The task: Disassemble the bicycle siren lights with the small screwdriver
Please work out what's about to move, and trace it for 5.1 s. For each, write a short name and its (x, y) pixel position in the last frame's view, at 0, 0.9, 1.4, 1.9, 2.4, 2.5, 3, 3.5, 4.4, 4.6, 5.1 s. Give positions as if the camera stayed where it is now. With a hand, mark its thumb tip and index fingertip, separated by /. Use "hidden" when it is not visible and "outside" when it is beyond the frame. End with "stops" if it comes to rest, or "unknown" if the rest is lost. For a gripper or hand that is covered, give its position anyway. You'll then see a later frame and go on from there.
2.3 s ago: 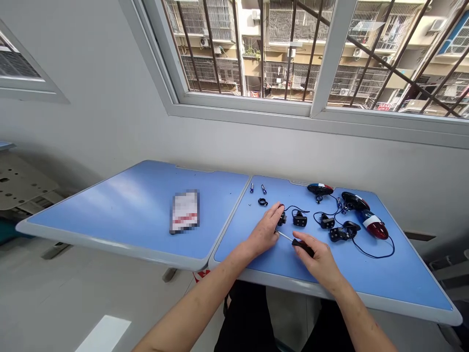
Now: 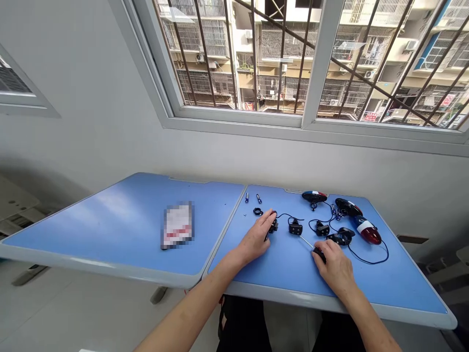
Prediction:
black oval siren base with wired switch: (272, 226) (274, 229) (277, 229) (275, 230) (267, 234) (267, 237) (256, 240) (255, 242) (268, 236) (270, 235) (276, 233)
red, white and blue siren cover: hidden hidden hidden hidden hidden hidden hidden hidden (263, 228) (266, 229) (273, 226)
tiny screw: hidden hidden hidden hidden (279, 233) (282, 225) (257, 219) (255, 220) (251, 220) stops
left hand: (262, 237)/(278, 214) (265, 242)/(280, 216) (260, 241)/(282, 219) (255, 242)/(280, 221) (258, 246)/(273, 219) (258, 248)/(272, 220) (242, 258)/(260, 227) (242, 260)/(259, 230) (264, 246)/(268, 221) (265, 244)/(272, 220) (267, 239)/(282, 221)
right hand: (315, 251)/(313, 247) (282, 225)/(279, 221) (281, 217)/(278, 217) (279, 220)/(279, 223) (279, 226)/(281, 229) (282, 221)/(283, 224) (260, 218)/(257, 220) (258, 219)/(256, 226) (273, 241)/(273, 237) (271, 244)/(271, 244) (273, 246)/(271, 246)

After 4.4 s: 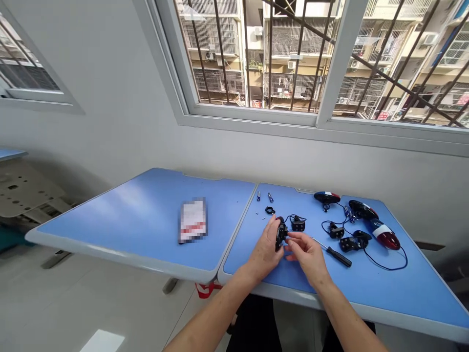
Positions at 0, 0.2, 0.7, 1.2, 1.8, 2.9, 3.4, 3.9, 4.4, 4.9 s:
small black-handled screwdriver: (333, 253) (333, 253) (333, 253) (333, 253) (333, 253) (332, 252) (319, 259) (317, 256) (312, 257) (312, 256)
black oval siren base with wired switch: (281, 235) (284, 235) (290, 232) (295, 236) (292, 237) (289, 231) (290, 231) stops
red, white and blue siren cover: (277, 227) (280, 228) (287, 225) (293, 229) (289, 232) (284, 227) (285, 227) (285, 227) hidden hidden
left hand: (278, 245)/(282, 220) (279, 243)/(286, 219) (280, 238)/(296, 221) (285, 246)/(301, 224) (297, 231)/(296, 227) (291, 224)/(289, 216) (292, 224)/(293, 216) (294, 227)/(294, 216) (290, 227)/(293, 216) (288, 228)/(291, 217)
right hand: (288, 240)/(286, 236) (286, 243)/(285, 243) (289, 246)/(285, 245) (301, 230)/(294, 231) (296, 233)/(291, 230) (335, 258)/(331, 249) (322, 264)/(312, 257) (314, 260)/(308, 252) (312, 260)/(304, 253) (312, 260)/(304, 253)

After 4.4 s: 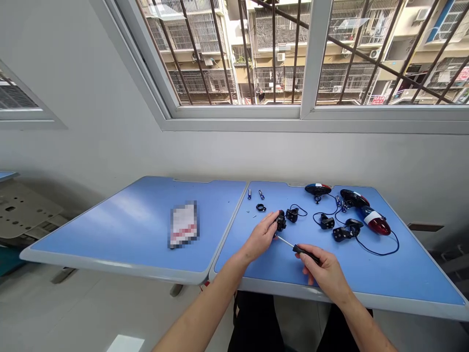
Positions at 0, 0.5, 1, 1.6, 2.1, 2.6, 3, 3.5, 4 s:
left hand: (278, 223)/(282, 212) (277, 224)/(281, 213) (275, 224)/(281, 214) (275, 241)/(283, 217) (273, 238)/(282, 214) stops
right hand: (300, 253)/(294, 247) (301, 253)/(295, 247) (298, 251)/(292, 247) (298, 251)/(294, 246) (302, 246)/(294, 242) (301, 254)/(293, 238) (301, 249)/(292, 242) (301, 248)/(292, 236) (298, 248)/(290, 241)

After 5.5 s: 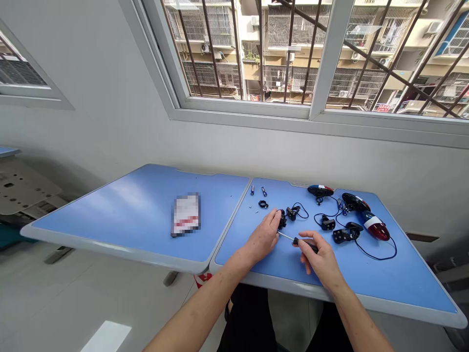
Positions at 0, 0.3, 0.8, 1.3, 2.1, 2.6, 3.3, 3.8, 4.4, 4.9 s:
right hand: (299, 239)/(297, 237) (299, 241)/(295, 247) (299, 236)/(292, 248) (298, 244)/(295, 235) (297, 243)/(293, 235) (296, 242)/(293, 240) (293, 251)/(287, 235) (304, 244)/(291, 233) (301, 245)/(293, 238) (299, 244)/(291, 238)

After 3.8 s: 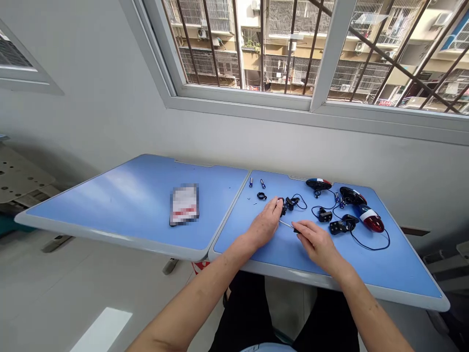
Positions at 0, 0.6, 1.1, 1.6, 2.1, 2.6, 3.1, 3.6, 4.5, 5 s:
small black-handled screwdriver: (297, 230) (297, 234) (297, 232) (300, 232) (307, 230) (308, 227) (322, 236) stops
black oval siren base with wired switch: (282, 209) (281, 212) (281, 211) (281, 209) (285, 207) (281, 214) (286, 216) (290, 215) (288, 220) (290, 220)
red, white and blue siren cover: hidden hidden hidden (279, 203) (281, 205) (282, 207) (284, 209) (287, 213) (286, 216) (288, 217)
left hand: (272, 220)/(283, 202) (272, 222)/(283, 203) (271, 221)/(283, 203) (270, 218)/(285, 205) (274, 215)/(288, 205) (280, 222)/(284, 203) (283, 222)/(290, 205) (289, 226)/(290, 203) (292, 218)/(293, 207) (291, 214)/(293, 201)
right hand: (301, 234)/(289, 223) (298, 235)/(291, 228) (296, 234)/(289, 229) (300, 234)/(293, 227) (309, 232)/(303, 226) (307, 229)/(304, 221) (294, 215)/(288, 216) (294, 216)/(291, 216) (292, 219)/(289, 214) (294, 215)/(288, 214)

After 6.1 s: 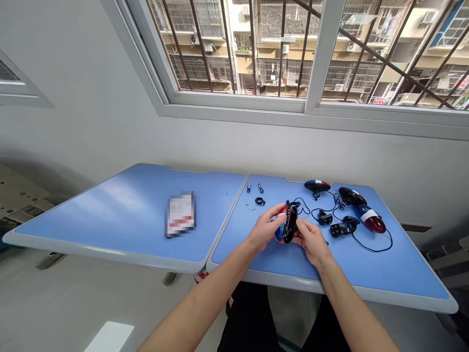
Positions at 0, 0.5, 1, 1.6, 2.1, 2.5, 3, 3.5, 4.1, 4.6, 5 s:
black oval siren base with wired switch: (290, 223) (295, 222) (295, 226) (294, 226) (290, 229) (290, 229) (290, 229) (286, 228) (282, 228) (282, 217) (274, 216)
red, white and blue siren cover: (281, 224) (276, 222) (271, 224) (246, 216) (237, 218) (239, 217) (240, 219) (235, 219) stops
left hand: (290, 214)/(289, 204) (280, 212)/(280, 208) (271, 213)/(274, 215) (241, 208)/(248, 208) (230, 211)/(236, 211) (231, 212)/(236, 213) (237, 212)/(237, 211) (287, 240)/(284, 223) (281, 240)/(285, 219) (283, 227)/(285, 215) (280, 217)/(280, 221)
right hand: (296, 218)/(289, 222) (300, 218)/(294, 222) (299, 218)/(292, 222) (298, 220)/(292, 223) (295, 220)/(288, 223) (295, 221)/(288, 224) (296, 222)/(289, 223) (294, 225)/(287, 225) (292, 231)/(287, 222) (283, 232)/(280, 225) (280, 231)/(275, 224)

